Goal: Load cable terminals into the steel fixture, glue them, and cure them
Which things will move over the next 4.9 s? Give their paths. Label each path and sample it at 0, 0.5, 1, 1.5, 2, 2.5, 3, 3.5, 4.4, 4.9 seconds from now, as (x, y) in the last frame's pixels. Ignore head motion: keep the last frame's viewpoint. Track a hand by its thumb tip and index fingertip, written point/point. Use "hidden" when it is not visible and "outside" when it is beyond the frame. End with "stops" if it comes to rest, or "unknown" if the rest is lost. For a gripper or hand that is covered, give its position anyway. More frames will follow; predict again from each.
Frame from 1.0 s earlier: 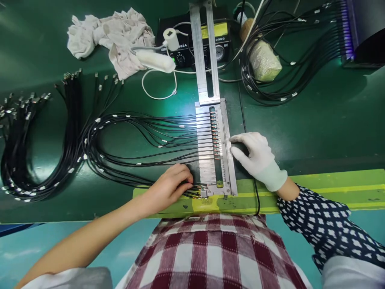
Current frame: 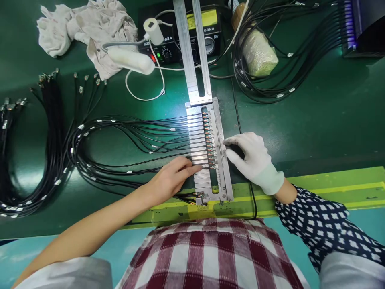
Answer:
looped bundle of black cables with terminals: (111, 157) (107, 161) (102, 169) (109, 161) (111, 158) (104, 167) (102, 168) (108, 164) (110, 162) (107, 168)
left hand: (188, 172)/(201, 168) (186, 177)/(202, 168) (177, 185)/(181, 185) (182, 179)/(197, 172) (186, 180)/(199, 174) (185, 193)/(191, 185) (187, 186)/(194, 184) (192, 186)/(200, 180) (191, 185)/(201, 181) (187, 199)/(193, 190)

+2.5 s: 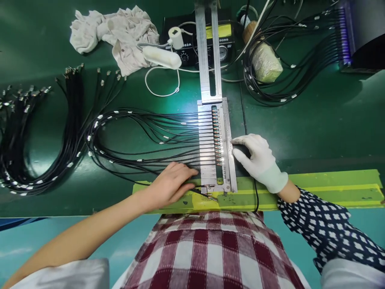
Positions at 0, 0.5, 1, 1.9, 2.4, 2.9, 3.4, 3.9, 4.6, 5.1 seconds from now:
left hand: (192, 181)/(198, 175) (195, 174)/(202, 172) (201, 173)/(208, 169) (198, 173)/(208, 170) (194, 188)/(199, 179) (191, 179)/(196, 178) (191, 178)/(205, 173) (190, 176)/(203, 172) (193, 185)/(206, 180) (195, 180)/(208, 176)

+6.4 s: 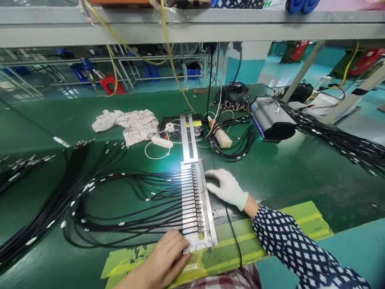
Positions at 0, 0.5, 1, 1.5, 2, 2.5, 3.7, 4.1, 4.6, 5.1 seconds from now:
wrapped cardboard syringe holder: (220, 134) (220, 134) (228, 139) (173, 160) (239, 208) (240, 168) (222, 138) stops
glue syringe with green cap: (209, 118) (209, 118) (232, 113) outside (281, 176) (348, 167) (221, 164) (215, 162) stops
curved bundle of black cables: (232, 153) (246, 122) (266, 150) (236, 134) stops
left hand: (184, 253)/(191, 251) (215, 170)/(217, 168) (232, 150)/(230, 138) (172, 214)/(172, 204) (214, 250)/(240, 232) (242, 186)/(244, 161) (186, 165)/(184, 165) stops
right hand: (208, 180)/(207, 170) (253, 132)/(251, 136) (291, 146)/(285, 146) (287, 137)/(287, 126) (290, 160)/(258, 157) (359, 153)/(325, 155) (204, 167)/(202, 164) stops

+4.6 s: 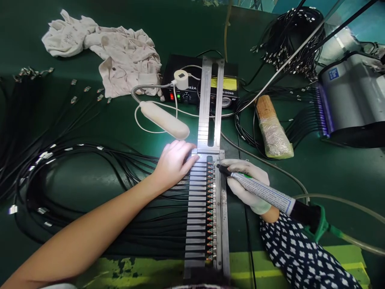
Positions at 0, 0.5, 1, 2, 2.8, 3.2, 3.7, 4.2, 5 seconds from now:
glue syringe with green cap: (274, 198) (276, 199) (275, 197) (275, 198) (276, 200) (279, 202) (280, 203) (279, 201) (280, 211)
right hand: (226, 177)/(228, 173) (227, 177)/(229, 174) (227, 177)/(228, 174) (227, 176)/(229, 174) (227, 181)/(229, 177) (227, 181)/(229, 178) (229, 181)/(230, 179) (229, 180)/(231, 176) (228, 187)/(229, 183)

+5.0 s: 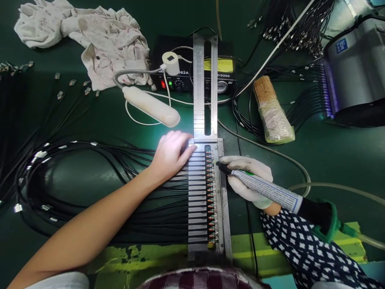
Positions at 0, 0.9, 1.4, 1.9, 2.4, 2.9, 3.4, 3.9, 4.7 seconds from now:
glue syringe with green cap: (279, 195) (282, 197) (281, 194) (291, 211) (282, 207) (284, 208) (283, 203) (286, 216) (286, 216)
right hand: (226, 174)/(227, 170) (226, 177)/(228, 173) (226, 173)/(227, 169) (230, 184)/(231, 178) (226, 185)/(228, 178) (227, 185)/(229, 179) (226, 181)/(228, 175) (227, 191)/(230, 184) (227, 191)/(229, 184)

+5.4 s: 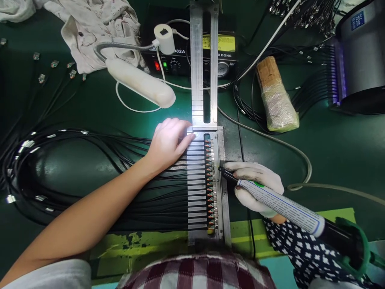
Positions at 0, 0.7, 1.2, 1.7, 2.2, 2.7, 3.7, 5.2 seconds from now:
glue syringe with green cap: (296, 213) (289, 211) (288, 207) (290, 217) (292, 219) (292, 219) (292, 227) (291, 226)
right hand: (232, 187)/(233, 178) (228, 188)/(229, 179) (227, 184)/(230, 175) (229, 192)/(230, 182) (229, 192)/(231, 184) (230, 193)/(231, 185) (229, 198)/(231, 189) (229, 197)/(232, 189)

